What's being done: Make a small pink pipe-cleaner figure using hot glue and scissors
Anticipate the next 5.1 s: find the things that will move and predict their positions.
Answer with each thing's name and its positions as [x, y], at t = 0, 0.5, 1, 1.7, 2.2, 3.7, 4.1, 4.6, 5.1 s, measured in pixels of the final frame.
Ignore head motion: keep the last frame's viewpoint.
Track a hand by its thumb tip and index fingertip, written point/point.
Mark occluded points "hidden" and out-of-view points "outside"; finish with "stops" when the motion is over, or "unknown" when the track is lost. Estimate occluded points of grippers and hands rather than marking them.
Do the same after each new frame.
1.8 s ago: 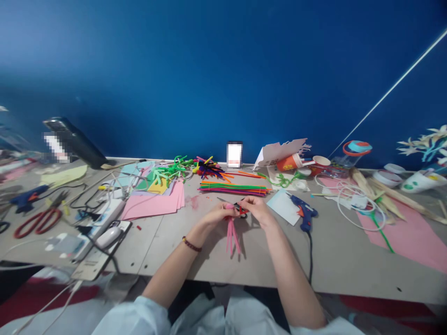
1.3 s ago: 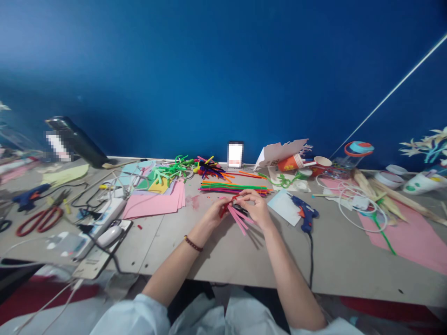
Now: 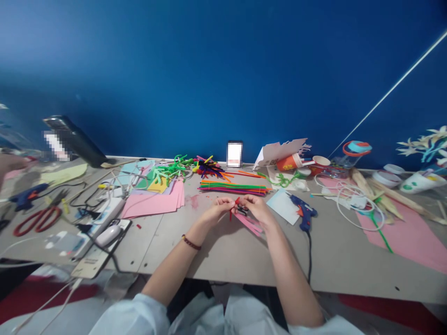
pink and red pipe-cleaner figure: [237, 212] [233, 209] [234, 221] [232, 211] [231, 209] [230, 222] [231, 212] [234, 212] [229, 223]
left hand: [236, 205]/[234, 210] [233, 199]/[231, 203] [239, 214]/[237, 217] [233, 201]/[232, 204] [231, 199]/[230, 205] [237, 212]/[236, 215] [232, 204]/[231, 206] [230, 199]/[228, 205] [236, 213]/[235, 217]
right hand: [239, 200]/[240, 202] [238, 202]/[236, 207] [238, 205]/[238, 209] [236, 201]/[236, 204] [238, 200]/[238, 200] [234, 206]/[232, 207] [233, 204]/[231, 206] [236, 198]/[233, 200] [236, 206]/[235, 207]

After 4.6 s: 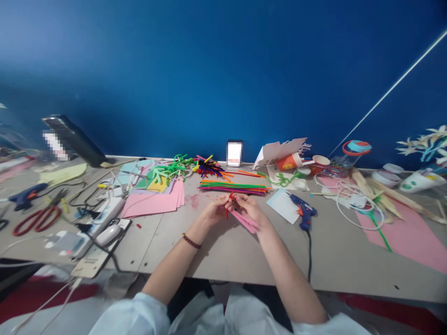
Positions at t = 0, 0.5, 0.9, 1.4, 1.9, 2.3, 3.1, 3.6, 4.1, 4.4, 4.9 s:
pink and red pipe-cleaner figure: [235, 211] [229, 222] [230, 224] [234, 212] [236, 212] [229, 222] [231, 218] [233, 210] [226, 199] [227, 200] [234, 220]
left hand: [231, 198]/[229, 204] [236, 212]/[235, 216] [237, 212]/[237, 216] [233, 198]/[231, 203] [234, 201]/[234, 207] [238, 212]/[237, 218] [236, 205]/[236, 210] [237, 199]/[235, 205] [230, 200]/[232, 201] [232, 200]/[234, 202] [234, 203]/[233, 209]
right hand: [236, 198]/[233, 199] [236, 206]/[235, 207] [233, 205]/[233, 208] [236, 197]/[235, 199] [235, 199]/[234, 201] [235, 205]/[235, 207] [237, 202]/[236, 194] [242, 195]/[240, 189] [238, 201]/[237, 198] [235, 202]/[234, 197] [237, 202]/[238, 201]

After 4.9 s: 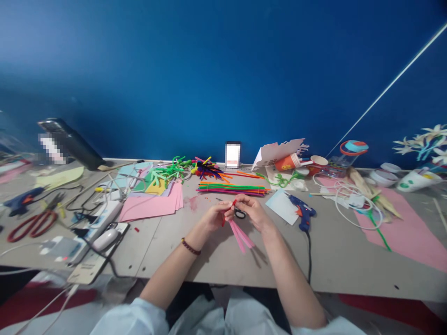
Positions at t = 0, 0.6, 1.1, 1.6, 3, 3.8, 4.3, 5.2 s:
pink and red pipe-cleaner figure: [233, 221] [233, 205] [229, 219] [237, 209] [223, 203] [224, 195] [232, 212] [230, 204]
left hand: [232, 204]/[231, 210] [231, 202]/[234, 203] [235, 207]/[233, 212] [234, 209]/[239, 196] [234, 201]/[233, 208] [230, 200]/[233, 199] [236, 207]/[236, 210] [236, 203]/[237, 203]
right hand: [236, 204]/[236, 203] [236, 200]/[237, 200] [237, 204]/[235, 203] [242, 195]/[242, 195] [235, 199]/[235, 200] [236, 197]/[237, 197] [240, 203]/[239, 201] [238, 198]/[239, 200]

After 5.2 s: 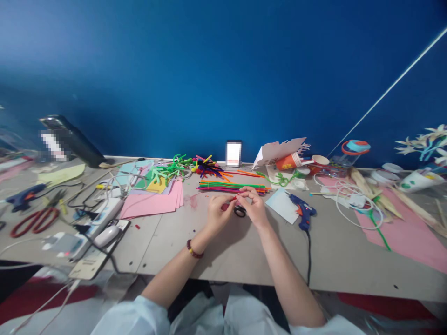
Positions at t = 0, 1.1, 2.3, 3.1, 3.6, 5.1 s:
pink and red pipe-cleaner figure: [230, 203] [238, 212] [222, 216] [229, 197] [234, 207] [237, 215]
left hand: [236, 202]/[237, 201] [237, 202]/[236, 201] [235, 207]/[230, 217] [231, 198]/[227, 193] [237, 201]/[238, 203] [235, 203]/[234, 209]
right hand: [239, 196]/[239, 199] [239, 196]/[239, 198] [237, 205]/[235, 204] [244, 192]/[245, 194] [240, 196]/[239, 196] [238, 200]/[237, 199]

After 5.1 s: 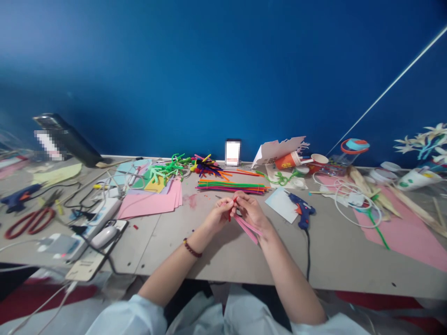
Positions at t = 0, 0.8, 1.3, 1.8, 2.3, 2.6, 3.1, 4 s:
pink and red pipe-cleaner figure: [237, 215] [235, 211] [233, 204] [237, 204] [233, 204] [233, 203] [235, 204] [228, 199]
left hand: [234, 203]/[233, 208] [235, 199]/[235, 203] [232, 195]/[235, 197] [237, 200]/[235, 201] [235, 198]/[234, 199] [234, 197]/[233, 198] [235, 199]/[234, 200] [229, 193]/[228, 193]
right hand: [237, 199]/[236, 198] [238, 196]/[236, 196] [239, 193]/[239, 195] [246, 190]/[243, 189] [238, 197]/[236, 195] [240, 196]/[236, 191] [238, 198]/[236, 195] [251, 186]/[247, 184]

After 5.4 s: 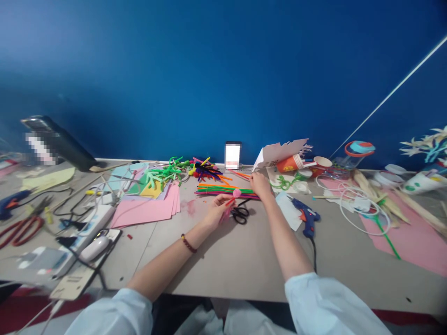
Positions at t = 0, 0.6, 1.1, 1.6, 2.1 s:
pink and red pipe-cleaner figure: [233, 200] [230, 195] [223, 192] [227, 193] [228, 194]
long red pipe cleaner: hidden [255, 154] [244, 167] [236, 167] [231, 171]
left hand: [234, 200]/[233, 200] [225, 198]/[228, 198] [223, 192]/[217, 191] [226, 194]/[221, 192] [229, 196]/[228, 196]
right hand: [253, 178]/[250, 180] [241, 165]/[242, 162] [229, 180]/[230, 181] [228, 183]/[227, 184] [226, 184]/[228, 188]

